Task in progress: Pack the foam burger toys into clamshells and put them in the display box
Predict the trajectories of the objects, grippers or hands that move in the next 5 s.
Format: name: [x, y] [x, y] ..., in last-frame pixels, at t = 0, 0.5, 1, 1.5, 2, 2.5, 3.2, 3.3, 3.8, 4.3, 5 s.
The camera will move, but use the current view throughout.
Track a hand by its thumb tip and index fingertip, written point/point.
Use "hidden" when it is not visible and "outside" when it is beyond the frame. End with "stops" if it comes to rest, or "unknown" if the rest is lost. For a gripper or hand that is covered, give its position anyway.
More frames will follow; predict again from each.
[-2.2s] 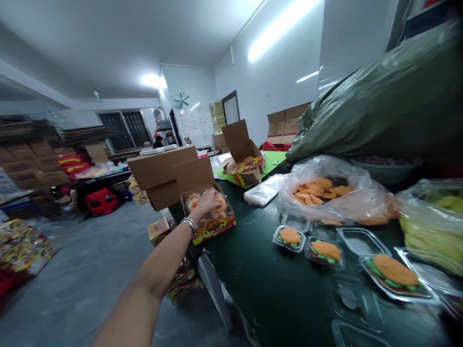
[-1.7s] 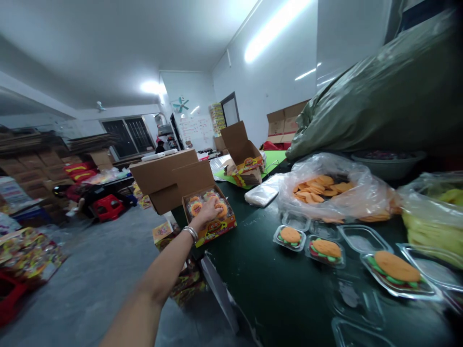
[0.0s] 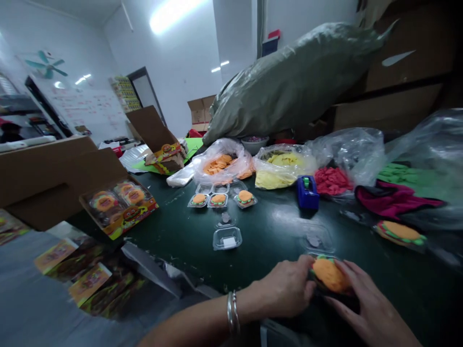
foam burger in clear clamshell: [329, 274] [320, 272] [318, 279] [321, 285] [329, 288] [325, 284] [318, 276] [317, 277] [324, 290] [319, 280] [317, 287]
left hand: [312, 285]/[314, 260] [300, 221]/[294, 216] [322, 239]/[333, 225] [313, 232]/[326, 226] [312, 232]/[325, 225] [315, 232]/[326, 223] [335, 293]/[348, 283] [331, 290]/[342, 267] [332, 290]/[341, 263] [313, 254]/[311, 259] [323, 253]/[312, 258]
right hand: [328, 290]/[331, 261] [345, 295]/[345, 262] [340, 299]/[360, 257] [334, 305]/[326, 259] [349, 305]/[341, 261] [343, 304]/[346, 263] [342, 301]/[336, 255] [340, 297]/[330, 254] [347, 299]/[330, 259] [345, 302]/[329, 267] [342, 299]/[321, 265]

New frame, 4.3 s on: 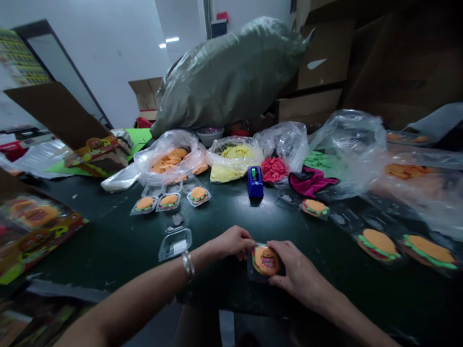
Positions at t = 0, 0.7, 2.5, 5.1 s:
foam burger in clear clamshell: [265, 260] [264, 259] [266, 343] hidden
left hand: [254, 244]/[254, 248] [261, 242]/[253, 248] [240, 320]/[242, 321] unknown
right hand: [277, 279]/[266, 253] [275, 278]/[261, 252] outside [255, 186]/[255, 187]

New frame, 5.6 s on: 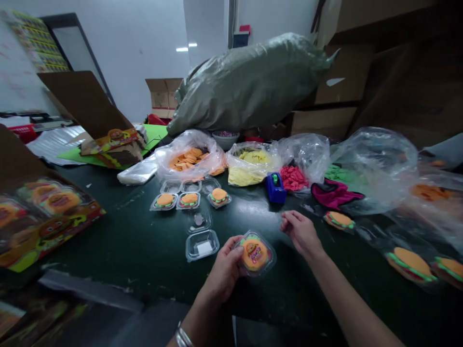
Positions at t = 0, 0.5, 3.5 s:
foam burger in clear clamshell: [254, 254] [276, 262] outside
strip of clear tape: [280, 218] [288, 284] hidden
left hand: [245, 244]/[244, 238] [264, 255]/[257, 241] [170, 226]/[173, 227]
right hand: [282, 207]/[281, 216] [289, 276]/[291, 294] [217, 284]/[213, 275]

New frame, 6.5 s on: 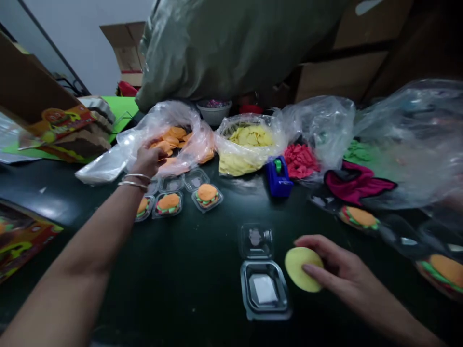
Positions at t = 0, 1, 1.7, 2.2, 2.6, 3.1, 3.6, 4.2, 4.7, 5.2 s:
yellow foam cheese slice: [304, 268] [309, 290] [254, 290] hidden hidden hidden hidden hidden hidden [258, 280]
orange foam bottom bun: [163, 147] [269, 298] hidden hidden hidden hidden hidden hidden hidden hidden
red foam tomato slice: hidden hidden hidden hidden hidden [294, 144] [307, 144] [315, 143] [322, 156] [335, 173]
left hand: [177, 151]/[174, 144] [270, 294]/[275, 301] [240, 279]/[250, 269] [313, 148]/[311, 153] unknown
right hand: [302, 263]/[294, 250] [311, 276]/[306, 273] [263, 278]/[255, 279] unknown

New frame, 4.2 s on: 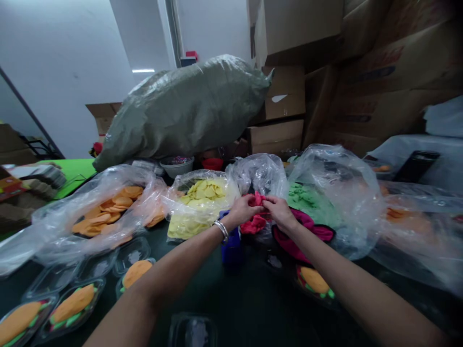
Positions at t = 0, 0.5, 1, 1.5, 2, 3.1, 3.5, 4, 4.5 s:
red foam tomato slice: [258, 200] [261, 218] [265, 245] [255, 277] [244, 334] outside outside outside outside
left hand: [265, 208]/[261, 203] [266, 220]/[262, 214] [265, 238]/[263, 236] [253, 269]/[252, 266] [238, 313]/[243, 306] outside outside outside outside
right hand: [259, 197]/[257, 199] [262, 209]/[259, 214] [266, 255]/[263, 237] [258, 287]/[254, 268] [256, 339]/[255, 320] [253, 217]/[254, 211] outside outside outside

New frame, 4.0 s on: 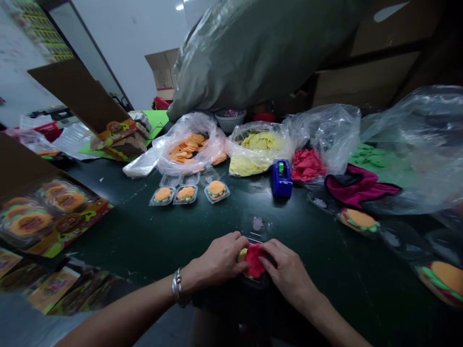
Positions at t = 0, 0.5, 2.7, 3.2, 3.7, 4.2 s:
green foam lettuce leaf: hidden hidden [384, 144] [352, 171] [256, 254] [257, 253]
left hand: [251, 263]/[248, 254] [251, 251]/[253, 256] [378, 140]/[382, 138] [359, 163]/[351, 158] [257, 245]/[257, 240] [254, 260]/[255, 257]
right hand: [263, 256]/[255, 254] [262, 257]/[264, 260] unknown

